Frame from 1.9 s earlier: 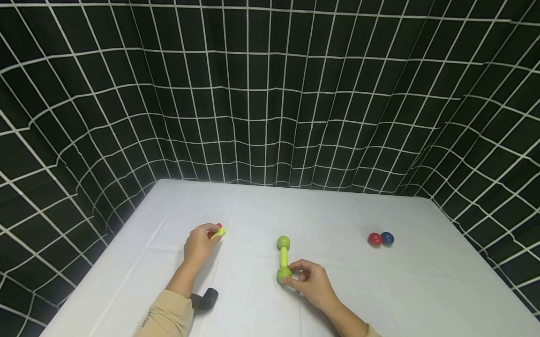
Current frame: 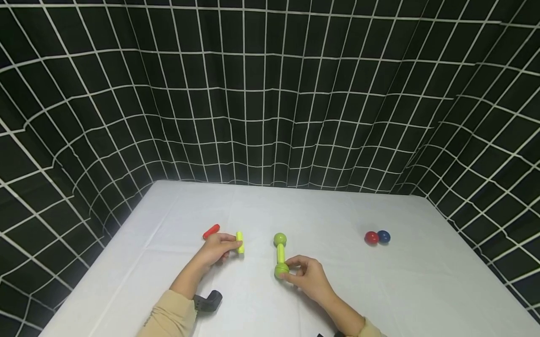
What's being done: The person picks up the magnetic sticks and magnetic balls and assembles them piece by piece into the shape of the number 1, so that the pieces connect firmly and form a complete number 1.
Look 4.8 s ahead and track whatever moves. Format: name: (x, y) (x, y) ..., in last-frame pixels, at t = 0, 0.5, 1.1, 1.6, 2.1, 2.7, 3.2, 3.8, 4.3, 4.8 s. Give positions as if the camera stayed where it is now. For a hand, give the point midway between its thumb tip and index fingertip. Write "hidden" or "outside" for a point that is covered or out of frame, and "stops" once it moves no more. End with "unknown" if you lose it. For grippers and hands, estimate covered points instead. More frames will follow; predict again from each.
green magnetic dumbbell (two balls joined by a stick): (281, 255) (278, 250) (276, 244) (274, 240) stops
lime green magnetic stick: (240, 242) (248, 246) (253, 251) (262, 258) (267, 265) (269, 268) (270, 269) (275, 271) stops
left hand: (244, 243) (254, 247) (259, 251) (267, 259) (274, 267) (275, 269) (276, 270) (281, 272) stops
right hand: (287, 272) (285, 266) (283, 259) (281, 254) stops

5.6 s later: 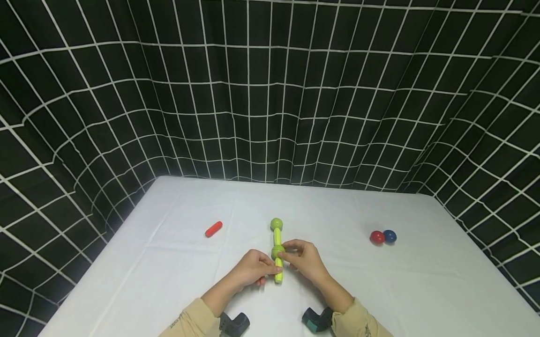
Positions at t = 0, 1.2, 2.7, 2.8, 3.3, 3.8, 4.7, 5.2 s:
right hand: (285, 251) (319, 235) (358, 228) (361, 227) (373, 227) (382, 229) (385, 235) (382, 237)

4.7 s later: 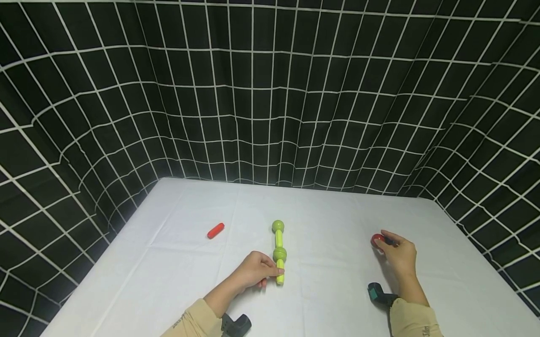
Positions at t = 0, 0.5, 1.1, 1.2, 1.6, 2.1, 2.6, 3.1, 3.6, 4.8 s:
red magnetic ball: (378, 240) (374, 240) (372, 241) (371, 241) (370, 241) (356, 243) (341, 245) (321, 251) (307, 260) (284, 285)
right hand: (386, 238) (383, 240) (379, 240) (378, 240) (376, 241) (363, 242) (346, 245) (325, 252) (310, 262) (286, 288)

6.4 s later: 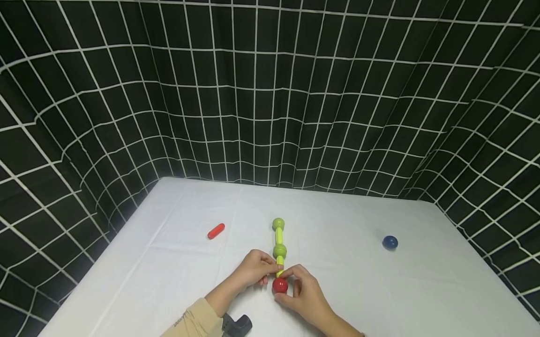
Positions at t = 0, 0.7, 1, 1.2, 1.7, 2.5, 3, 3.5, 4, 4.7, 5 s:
green magnetic dumbbell (two balls joined by a stick): (279, 238) (279, 238) (279, 238) (279, 238) (279, 238) (279, 238) (279, 238) (279, 237) (280, 236) (279, 229) (280, 226)
lime green magnetic stick: (280, 268) (280, 267) (280, 267) (280, 267) (280, 267) (280, 267) (280, 267) (280, 266) (281, 265) (282, 256) (282, 252)
red magnetic ball: (280, 286) (280, 285) (280, 286) (280, 285) (280, 286) (280, 286) (281, 285) (280, 285) (281, 283) (284, 272) (283, 268)
red magnetic stick: (216, 231) (216, 231) (216, 231) (216, 231) (217, 230) (217, 230) (217, 230) (219, 229) (225, 229) (237, 232) (245, 237)
left hand: (287, 270) (271, 251) (256, 238) (246, 232) (226, 222) (219, 228) (221, 232) (222, 231) (228, 229) (241, 233) (250, 239)
right hand: (283, 288) (284, 288) (284, 288) (284, 288) (284, 288) (284, 288) (284, 287) (284, 287) (286, 285) (288, 275) (288, 270)

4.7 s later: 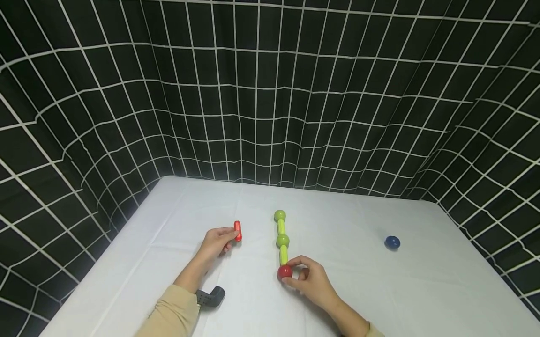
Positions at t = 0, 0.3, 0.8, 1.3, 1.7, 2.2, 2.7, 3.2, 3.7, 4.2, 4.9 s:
red magnetic stick: (238, 231) (246, 237) (262, 263) (266, 276) (270, 280) (272, 279) (274, 281) (279, 283) stops
left hand: (243, 233) (251, 238) (267, 264) (271, 280) (274, 284) (276, 282) (278, 284) (284, 287) stops
right hand: (290, 275) (289, 270) (288, 264) stops

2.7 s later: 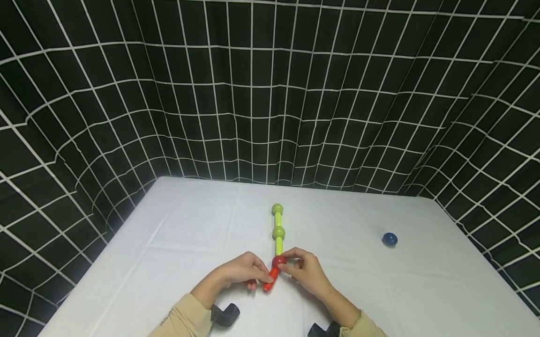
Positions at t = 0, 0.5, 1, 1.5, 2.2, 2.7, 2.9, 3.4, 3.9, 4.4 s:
right hand: (284, 263) (284, 263) (285, 263) (285, 263) (285, 263) (286, 263) (289, 258) (312, 244) (344, 231) (371, 227)

